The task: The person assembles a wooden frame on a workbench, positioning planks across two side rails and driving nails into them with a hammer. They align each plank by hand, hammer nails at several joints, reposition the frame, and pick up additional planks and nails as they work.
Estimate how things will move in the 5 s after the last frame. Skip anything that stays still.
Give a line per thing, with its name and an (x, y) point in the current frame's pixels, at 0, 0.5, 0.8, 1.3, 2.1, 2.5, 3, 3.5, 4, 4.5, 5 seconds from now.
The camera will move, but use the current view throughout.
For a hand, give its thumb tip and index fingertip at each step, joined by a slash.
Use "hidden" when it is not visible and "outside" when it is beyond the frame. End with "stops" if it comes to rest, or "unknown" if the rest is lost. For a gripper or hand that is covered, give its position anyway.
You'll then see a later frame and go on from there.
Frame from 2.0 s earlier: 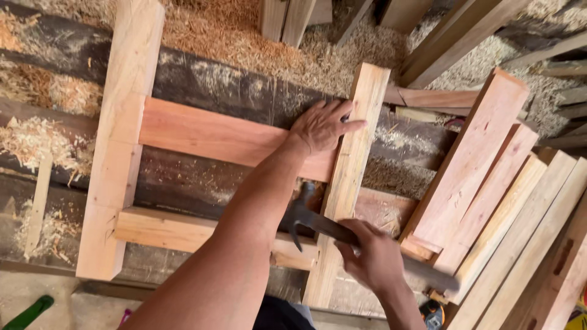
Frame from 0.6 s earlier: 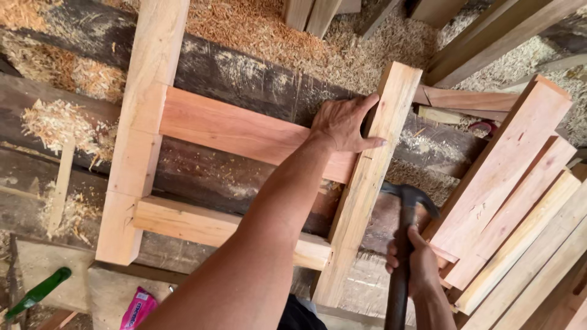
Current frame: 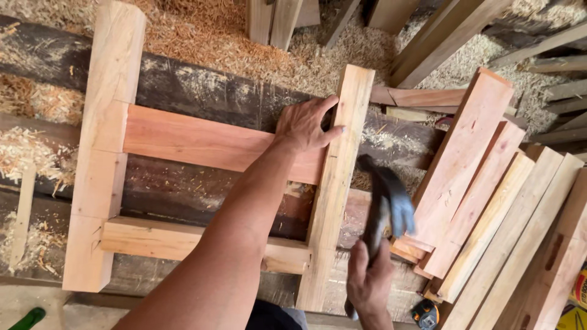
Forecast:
claw hammer with dark handle: (376, 225) (400, 218) (367, 189) (406, 277) (375, 207) (373, 224) (368, 250) (368, 255) (355, 244) (381, 242) (417, 259)
thin metal nail: hidden hidden hidden hidden hidden (338, 214) (325, 162) (328, 170) (328, 170) hidden hidden
left hand: (344, 130)/(335, 97) (344, 130)/(339, 97) (343, 125)/(337, 92) (338, 127)/(334, 102) (318, 185)/(332, 161) (331, 212)/(338, 209) (327, 161)/(329, 160) (325, 167)/(333, 170) (327, 168)/(330, 167) (314, 143)/(313, 125) (304, 144)/(307, 121)
right hand: (363, 246)/(365, 244) (364, 232)/(360, 234) (357, 214)/(358, 212) (349, 220)/(347, 222) (332, 218)/(343, 210) (336, 219)/(343, 221) (345, 241)/(345, 249) (348, 252)/(353, 254) (337, 244)/(346, 243) (384, 224)/(372, 231) (381, 263)/(379, 263)

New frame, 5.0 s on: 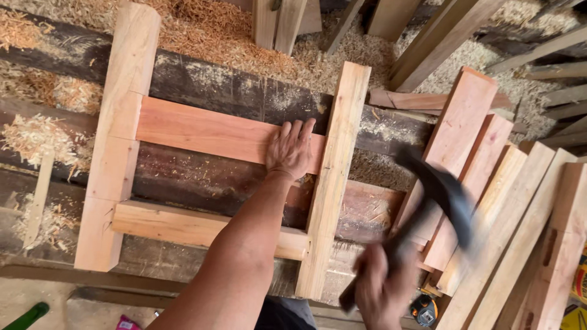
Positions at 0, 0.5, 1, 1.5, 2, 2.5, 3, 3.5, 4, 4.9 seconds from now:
claw hammer with dark handle: (408, 229) (399, 278) (348, 204) (400, 260) (354, 217) (363, 239) (382, 264) stops
small bunch of nails: hidden hidden hidden hidden hidden (307, 171) (378, 213) (467, 272) (537, 291) hidden
left hand: (306, 140)/(309, 119) (305, 142)/(308, 120) (308, 149)/(306, 119) (304, 142)/(308, 121) (305, 141)/(310, 119) (303, 159)/(308, 161) (383, 220)/(380, 205) (467, 277)/(479, 271) (539, 294)/(542, 292) (576, 305)/(578, 287)
right hand: (378, 246)/(376, 246) (345, 227)/(352, 227) (344, 224)/(352, 219) (358, 225)/(371, 210) (346, 229)/(346, 232) (353, 246)/(364, 246) (405, 259)/(410, 253) (519, 323)/(517, 316) (572, 318)/(560, 312) outside

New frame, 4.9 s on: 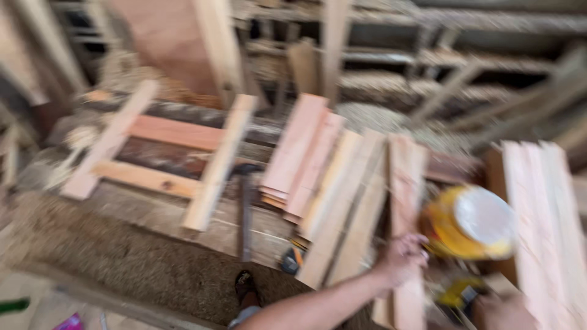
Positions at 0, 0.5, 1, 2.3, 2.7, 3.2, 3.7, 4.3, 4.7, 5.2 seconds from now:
claw hammer with dark handle: (246, 209) (246, 209) (252, 199) (80, 93) (73, 86) (83, 88) (121, 106) (110, 95) (95, 93) (102, 97)
left hand: (427, 255)/(431, 241) (318, 200)/(323, 196) (221, 175)/(226, 175) (166, 135)/(145, 141) (169, 138)/(151, 144) (166, 139)/(151, 145) (145, 130)/(164, 131) (154, 133)/(156, 133) (157, 127)/(161, 126) (159, 130)/(162, 128)
right hand: (484, 272)/(490, 273) (303, 205)/(315, 198) (277, 215)/(293, 202) (153, 112)/(168, 115) (131, 106)/(130, 105) (148, 117)/(153, 112) (157, 140)/(162, 137) (155, 128)/(161, 131) (157, 125)/(163, 132) (150, 133)/(158, 135)

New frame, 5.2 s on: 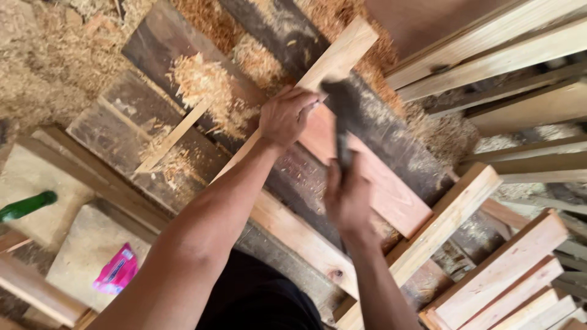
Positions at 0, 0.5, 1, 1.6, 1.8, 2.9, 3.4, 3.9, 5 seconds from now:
claw hammer with dark handle: (344, 154) (346, 155) (319, 63) (344, 114) (376, 150) (476, 141) (368, 151) (375, 191) (343, 185)
thin metal nail: hidden hidden hidden hidden hidden hidden hidden (337, 186) (298, 120)
left hand: (311, 101)/(316, 99) (315, 99)/(317, 99) (322, 144)/(278, 119) (321, 143)/(275, 117) (320, 141)/(272, 114) (322, 142)/(275, 118) (289, 108)/(280, 105) (341, 166)/(342, 168) (295, 116)/(301, 111)
right hand: (333, 166)/(337, 165) (335, 161)/(338, 164) (308, 73)/(295, 43) (333, 129)/(339, 108) (362, 170)/(361, 172) (425, 163)/(407, 161) (333, 169)/(345, 164) (340, 193)/(359, 191) (333, 186)/(334, 198)

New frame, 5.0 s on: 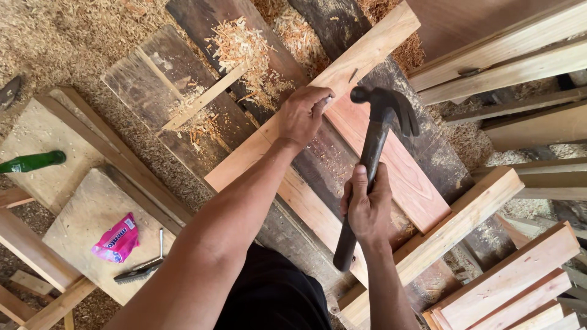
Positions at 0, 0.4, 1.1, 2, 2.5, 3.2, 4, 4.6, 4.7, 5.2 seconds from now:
claw hammer with dark handle: (369, 165) (388, 158) (367, 151) (401, 150) (382, 64) (398, 145) (367, 135) (439, 214) (362, 148) (386, 138)
thin metal nail: (328, 99) (330, 101) (332, 105) (347, 96) (347, 96) (347, 96) (347, 96) (347, 96) hidden hidden
left hand: (323, 97)/(330, 93) (324, 100)/(332, 95) (331, 109)/(328, 92) (344, 125)/(311, 96) (360, 124)/(313, 96) (357, 125)/(313, 96) (354, 121)/(309, 96) (355, 126)/(310, 95) (353, 129)/(310, 102) (356, 124)/(310, 93)
right hand: (359, 165)/(357, 178) (367, 172)/(367, 173) (354, 166)/(353, 172) (384, 165)/(380, 175) (372, 66)/(379, 43) (385, 164)/(382, 171) (365, 158)/(367, 160) (382, 180)/(369, 175) (361, 164)/(361, 168) (372, 152)/(376, 153)

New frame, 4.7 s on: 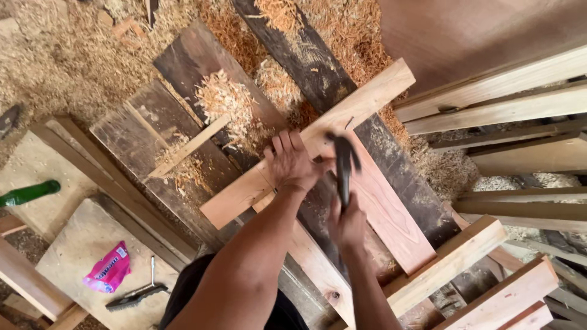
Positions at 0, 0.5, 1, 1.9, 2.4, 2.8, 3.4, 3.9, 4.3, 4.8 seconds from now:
claw hammer with dark handle: (344, 188) (366, 180) (414, 180) (353, 150) (409, 112) (418, 109) (355, 169) (324, 157) (329, 157) (330, 153)
left hand: (335, 169)/(295, 142) (338, 165)/(294, 134) (340, 166)/(304, 133) (321, 168)/(308, 137) (339, 165)/(305, 136) (339, 165)/(305, 134) (330, 154)/(310, 124) (331, 138)/(323, 127) (341, 158)/(336, 154) (348, 154)/(336, 125)
right hand: (342, 204)/(343, 207) (353, 193)/(357, 193) (408, 174)/(417, 172) (324, 190)/(324, 183) (430, 90)/(430, 94) (449, 89)/(458, 97) (322, 213)/(329, 214) (263, 208)/(267, 196) (276, 204)/(294, 199) (286, 197)/(284, 209)

